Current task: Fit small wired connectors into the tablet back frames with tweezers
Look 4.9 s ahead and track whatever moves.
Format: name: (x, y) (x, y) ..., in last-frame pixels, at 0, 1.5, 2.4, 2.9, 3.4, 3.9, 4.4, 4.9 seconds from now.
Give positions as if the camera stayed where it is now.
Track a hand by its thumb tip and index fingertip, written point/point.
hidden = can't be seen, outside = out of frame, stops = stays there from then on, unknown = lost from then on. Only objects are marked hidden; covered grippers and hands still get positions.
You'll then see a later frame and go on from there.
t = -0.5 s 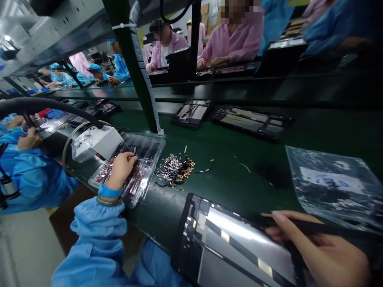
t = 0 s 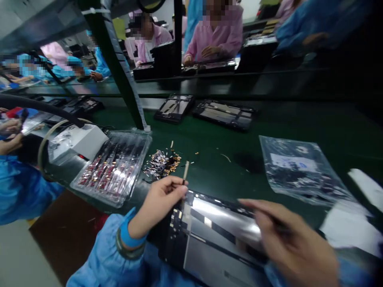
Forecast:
small wired connector strip: (186, 171) (222, 202) (250, 209) (231, 207) (229, 206) (233, 207) (240, 209) (243, 209)
black tweezers: (272, 218) (251, 202) (283, 244) (244, 238) hidden hidden hidden hidden
black tablet frame with silver panel: (218, 243) (227, 249) (226, 246) (219, 243) (219, 242) (223, 244) stops
left hand: (185, 186)/(183, 185) (220, 202)/(219, 194) unknown
right hand: (244, 215)/(234, 204) (234, 193)/(225, 196) (272, 225)/(257, 213) (248, 226)/(234, 211) (244, 226)/(233, 212) (246, 225)/(234, 212) (263, 238)/(244, 220) (268, 237)/(248, 221)

